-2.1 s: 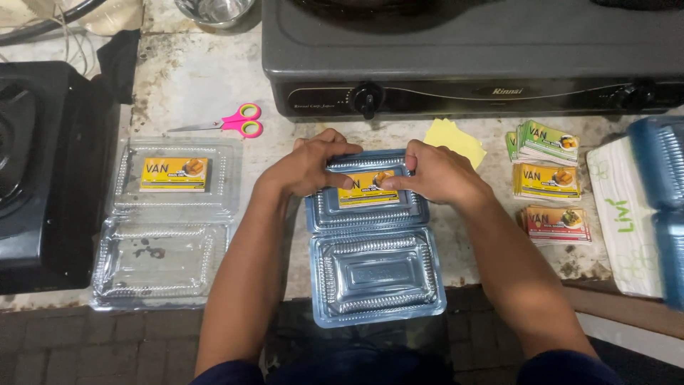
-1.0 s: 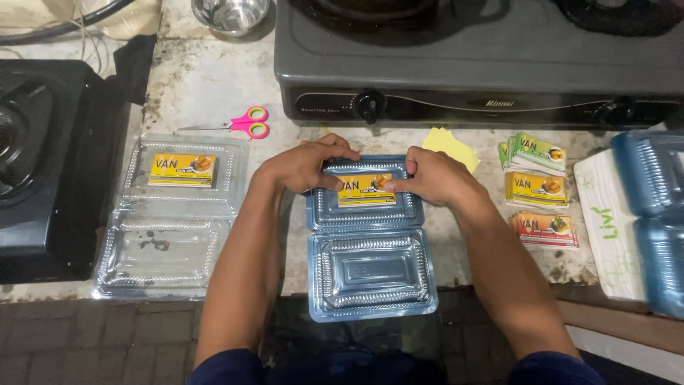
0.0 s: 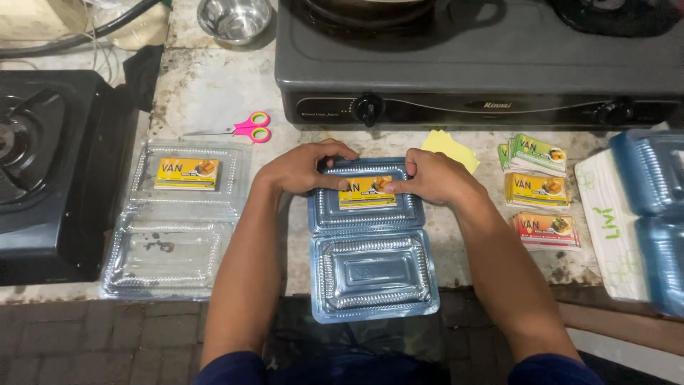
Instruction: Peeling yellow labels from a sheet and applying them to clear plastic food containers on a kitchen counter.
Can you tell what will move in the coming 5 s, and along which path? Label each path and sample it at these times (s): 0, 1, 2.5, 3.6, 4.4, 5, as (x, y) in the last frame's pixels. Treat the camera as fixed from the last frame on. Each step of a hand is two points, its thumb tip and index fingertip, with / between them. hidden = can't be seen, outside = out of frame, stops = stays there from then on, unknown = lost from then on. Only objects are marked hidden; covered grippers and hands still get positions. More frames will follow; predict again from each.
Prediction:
left hand: (347, 189)/(354, 160) (361, 200)/(355, 163) (343, 211)/(325, 166) (334, 208)/(323, 158) (330, 204)/(324, 157) (334, 206)/(331, 160)
right hand: (387, 194)/(413, 181) (387, 213)/(410, 181) (413, 206)/(413, 164) (412, 205)/(416, 165) (409, 207)/(409, 161) (414, 158)/(407, 147)

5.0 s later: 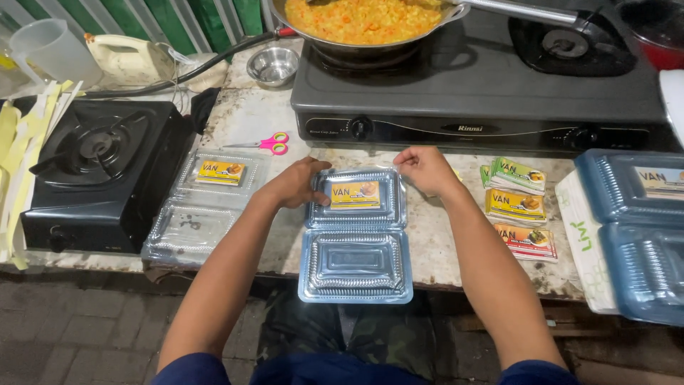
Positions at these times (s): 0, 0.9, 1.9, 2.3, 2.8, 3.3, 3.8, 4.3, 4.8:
clear clamshell container with yellow label: (356, 229) (361, 227) (367, 235) (366, 235) (348, 221) (201, 209) (212, 207) stops
left hand: (328, 205)/(330, 169) (306, 182)/(308, 184) (327, 234)/(333, 234) (324, 212)/(330, 214) (292, 188)/(303, 197) (123, 181)/(136, 194) (159, 157)/(156, 167) (210, 225)/(186, 208) (310, 178)/(301, 159)
right hand: (400, 171)/(395, 163) (397, 158)/(409, 150) (393, 146)/(377, 179) (374, 190)/(378, 186) (379, 180)/(379, 182) (376, 180)/(374, 180) (380, 183)/(376, 180) (373, 190)/(375, 184) (500, 201)/(519, 186)

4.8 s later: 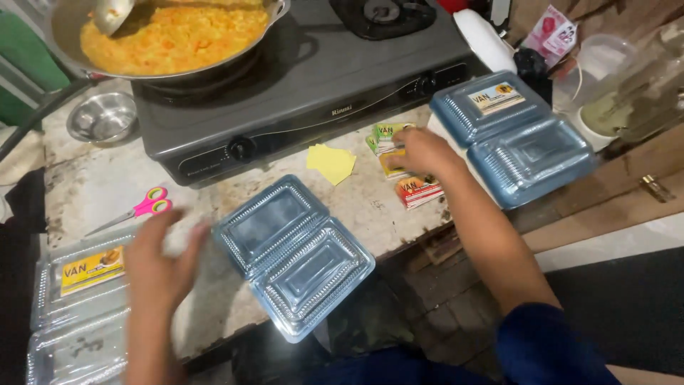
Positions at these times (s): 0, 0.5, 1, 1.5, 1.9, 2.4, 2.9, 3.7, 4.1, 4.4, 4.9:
clear clamshell container: (292, 251) (295, 251) (301, 239) stops
stack of bluish clamshell containers: (294, 257) (298, 256) (304, 245) stops
yellow VAN label: (395, 163) (393, 159) (387, 156) (257, 160) (264, 154) (245, 151) (247, 150) (247, 155) stops
left hand: (204, 227)/(184, 211) (290, 219)/(263, 195) (287, 171)/(287, 166) (244, 162)/(245, 161) (256, 161)/(227, 149) (267, 168)/(264, 159) (267, 169)/(266, 163) (269, 173)/(268, 171) stops
right hand: (386, 162)/(395, 142) (389, 171)/(395, 160) (384, 139)/(389, 142) (271, 147)/(274, 136) (289, 152)/(292, 144) (284, 167)/(277, 160) (283, 167)/(282, 161) (285, 173)/(284, 172) (289, 172)/(284, 170) stops

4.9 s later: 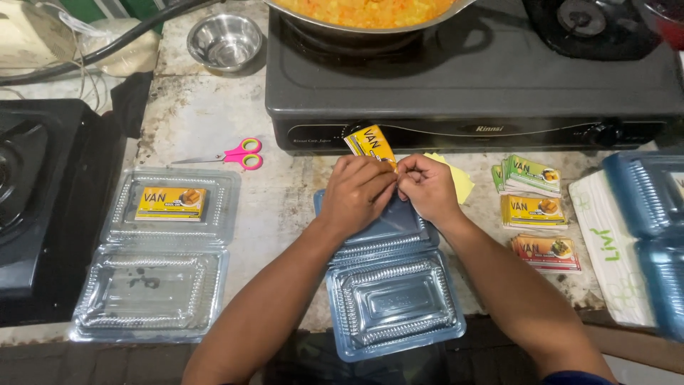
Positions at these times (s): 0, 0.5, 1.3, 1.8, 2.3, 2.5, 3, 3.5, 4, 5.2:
yellow VAN label: (371, 148) (372, 148) (371, 146) (371, 147) (368, 148) (368, 148) (369, 151) (369, 155) (375, 159) (384, 157)

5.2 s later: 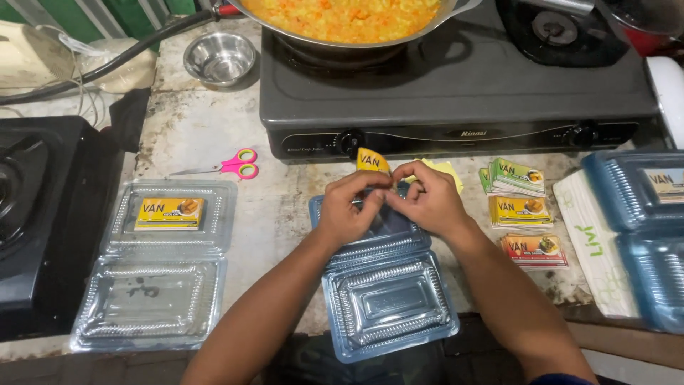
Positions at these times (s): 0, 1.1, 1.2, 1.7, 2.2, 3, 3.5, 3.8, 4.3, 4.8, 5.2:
yellow VAN label: (373, 164) (374, 217) (374, 219) (375, 217) (375, 218) (374, 219) (371, 222) (372, 221) (371, 223) (367, 222) (364, 223)
left hand: (382, 187)/(391, 182) (353, 239)/(341, 215) (352, 238)/(342, 216) (353, 239)/(343, 214) (353, 238)/(342, 214) (352, 238)/(341, 214) (364, 225)/(360, 208) (362, 236)/(361, 217) (370, 233)/(372, 216) (347, 227)/(340, 219) (350, 228)/(348, 201)
right hand: (383, 192)/(393, 177) (395, 225)/(398, 199) (396, 227)/(399, 199) (399, 226)/(400, 199) (400, 226)/(400, 199) (399, 228)/(398, 199) (386, 234)/(378, 212) (397, 226)/(389, 210) (383, 222)/(402, 214) (397, 212)/(403, 198) (391, 205)/(401, 199)

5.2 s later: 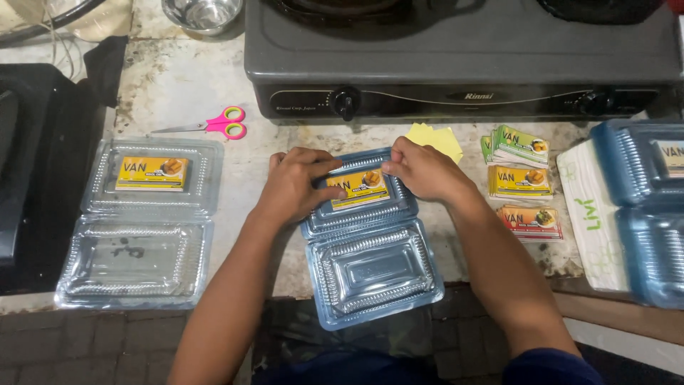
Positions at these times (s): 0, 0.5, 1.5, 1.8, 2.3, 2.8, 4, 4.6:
clear clamshell container: (364, 231) (364, 231) (364, 231) (364, 231) (364, 231) (360, 234) (371, 248) (371, 253)
left hand: (343, 195)/(342, 166) (340, 208)/(338, 165) (342, 212)/(318, 161) (342, 213)/(317, 160) (337, 185)/(309, 158) (296, 131)/(291, 134) (309, 244)/(314, 238) (310, 258)/(314, 256)
right hand: (387, 171)/(398, 166) (388, 191)/(400, 166) (378, 200)/(389, 150) (377, 200)/(388, 151) (382, 199)/(392, 145) (403, 144)/(403, 139) (386, 187)/(367, 182) (385, 187)/(367, 180)

